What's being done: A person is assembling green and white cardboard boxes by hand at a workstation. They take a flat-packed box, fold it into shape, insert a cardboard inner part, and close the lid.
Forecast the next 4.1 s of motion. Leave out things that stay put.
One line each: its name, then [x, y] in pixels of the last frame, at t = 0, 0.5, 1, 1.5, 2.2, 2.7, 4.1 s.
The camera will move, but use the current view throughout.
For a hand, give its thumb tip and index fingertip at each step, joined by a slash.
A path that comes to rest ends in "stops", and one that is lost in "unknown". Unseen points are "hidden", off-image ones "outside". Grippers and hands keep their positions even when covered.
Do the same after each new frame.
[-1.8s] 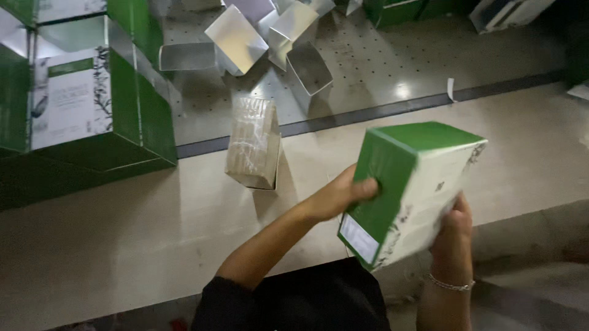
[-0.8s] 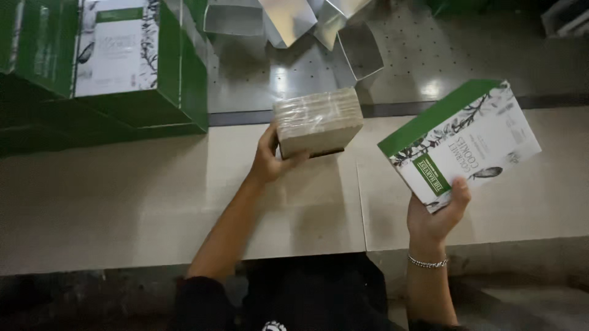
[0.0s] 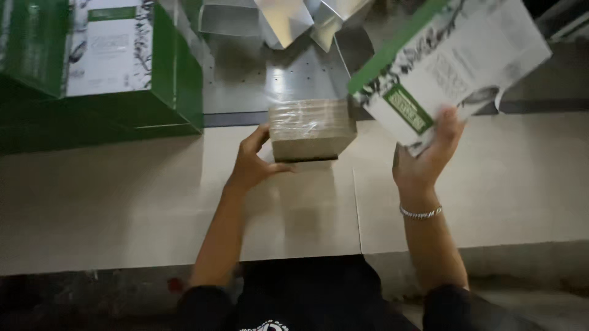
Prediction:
green and white cookie box: [449, 69] [338, 60] [343, 90] [330, 119] [334, 123] [346, 122] [334, 126]
taped brown cardboard block: [311, 130] [308, 155] hidden hidden hidden hidden hidden
left hand: [298, 175]/[282, 129] [280, 118]/[271, 71] [291, 152]/[284, 99] [306, 176]/[289, 125] [312, 172]/[296, 135] [310, 173]/[292, 140] [304, 171]/[296, 126]
right hand: [447, 121]/[439, 98] [357, 108]/[358, 76] [352, 142]/[360, 108] [341, 165]/[347, 127] [336, 158]/[349, 122] [357, 149]/[352, 151] [327, 161]/[326, 133]

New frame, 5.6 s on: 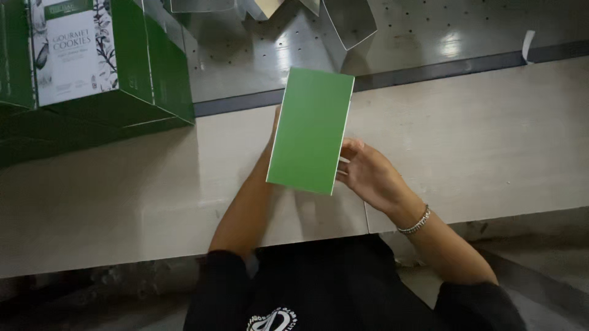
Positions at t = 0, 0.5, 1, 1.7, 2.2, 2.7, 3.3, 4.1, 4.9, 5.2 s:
green and white cookie box: [311, 131] [314, 127] [334, 118] [349, 128] [337, 106] [323, 120] [343, 105] [341, 104] [301, 118] [298, 126]
left hand: [310, 131]/[304, 97] [302, 128]/[297, 108] [316, 178]/[293, 130] [316, 178]/[291, 137] [312, 166]/[285, 126] [301, 167]/[280, 131] [305, 172]/[275, 124] [293, 186]/[268, 110] [266, 177]/[248, 96] [270, 156]/[287, 111]
right hand: [365, 146]/[337, 150] [357, 149]/[354, 135] [335, 170]/[375, 105] [366, 161]/[355, 154] [348, 168]/[354, 138] [348, 169]/[357, 113] [331, 151]/[338, 137] [340, 151]/[343, 146] [352, 150]/[363, 73] [344, 133]/[322, 111]

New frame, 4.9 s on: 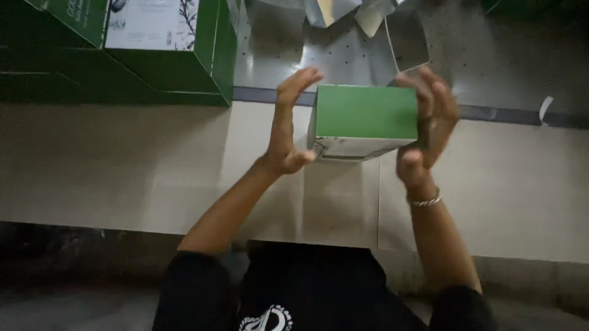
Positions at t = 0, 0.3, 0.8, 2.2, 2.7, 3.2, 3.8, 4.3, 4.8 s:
left hand: [319, 169]/[319, 90] [329, 150]/[351, 112] [338, 138]/[359, 123] [397, 94]/[382, 73] [303, 78]/[338, 57] [306, 103]/[330, 83] [346, 168]/[328, 125] [337, 175]/[331, 126] [337, 173]/[327, 134]
right hand: [403, 162]/[429, 94] [407, 142]/[383, 120] [403, 138]/[391, 127] [407, 103]/[394, 66] [447, 110]/[407, 60] [365, 149]/[344, 128] [352, 163]/[364, 130] [355, 172]/[355, 127] [352, 169]/[357, 136]

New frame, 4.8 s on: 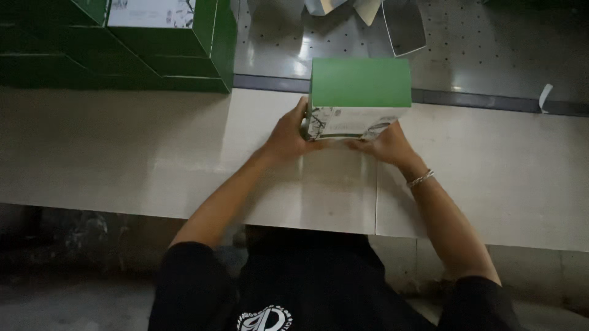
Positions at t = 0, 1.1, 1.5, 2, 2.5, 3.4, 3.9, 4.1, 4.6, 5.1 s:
green and white cookie box: [358, 97] [357, 79] [360, 79] [362, 79] [360, 81] [357, 86] [391, 26] outside outside outside
left hand: [333, 153]/[323, 115] [316, 134]/[314, 99] [334, 134]/[322, 80] [347, 119]/[320, 72] [344, 138]/[330, 95] [333, 137]/[324, 92] [361, 87]/outside [390, 87]/outside [360, 42]/outside outside
right hand: [349, 153]/[354, 120] [327, 177]/[342, 142] [358, 143]/[401, 115] [365, 117]/[356, 121] [341, 135]/[355, 102] [346, 139]/[359, 99] [365, 108]/[413, 58] [395, 93]/[422, 64] [407, 17]/outside [343, 106]/[354, 28]

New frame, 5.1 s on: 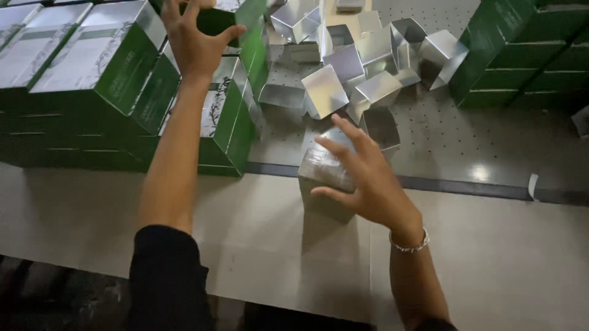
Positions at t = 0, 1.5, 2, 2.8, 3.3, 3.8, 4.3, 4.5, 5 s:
green and white cookie box: [225, 14] [217, 42] [218, 33] [222, 28] stops
taped brown cardboard block: [324, 179] [324, 170] [327, 168] [342, 180] [333, 186] [319, 165] [300, 178] stops
folded silver cardboard insert: [380, 131] [380, 131] [380, 131] [380, 131] [376, 134] [381, 131] [415, 204] [384, 233] [359, 239]
left hand: [247, 27]/[211, 9] [232, 35]/[212, 16] [234, 32]/[216, 20] [334, 212]/[315, 142] [338, 218]/[320, 197] [324, 205]/[306, 181] [340, 251]/[299, 189] [353, 277]/[334, 197] [328, 286]/[331, 230]
right hand: [315, 198]/[316, 146] [313, 200]/[312, 155] [313, 201]/[312, 156] [382, 139]/[367, 122] [373, 147]/[396, 126] [392, 157]/[400, 145] [432, 209]/[434, 225] [398, 236]/[404, 257] [404, 238]/[375, 236]

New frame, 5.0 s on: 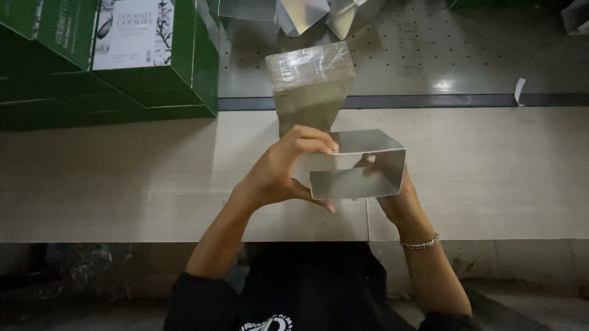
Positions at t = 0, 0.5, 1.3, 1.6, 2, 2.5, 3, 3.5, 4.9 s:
taped brown cardboard block: [310, 85] [310, 85] [310, 85] [310, 85] [313, 80] [298, 87] stops
folded silver cardboard insert: [359, 165] [368, 183] [318, 48] [316, 59] [311, 122] stops
left hand: [336, 217]/[335, 159] [351, 244]/[361, 215] [301, 91]/[257, 27] [295, 104]/[249, 37] [299, 122]/[275, 84] [300, 148]/[276, 121] [453, 93]/[444, 62] [498, 14]/outside [459, 38]/[439, 17]
right hand: [404, 158]/[371, 161] [398, 187]/[382, 152] [356, 73]/[376, 1] [356, 99]/[379, 30] [340, 123]/[351, 72] [368, 153]/[366, 127] [499, 26]/[518, 22] outside [586, 14]/[575, 15]

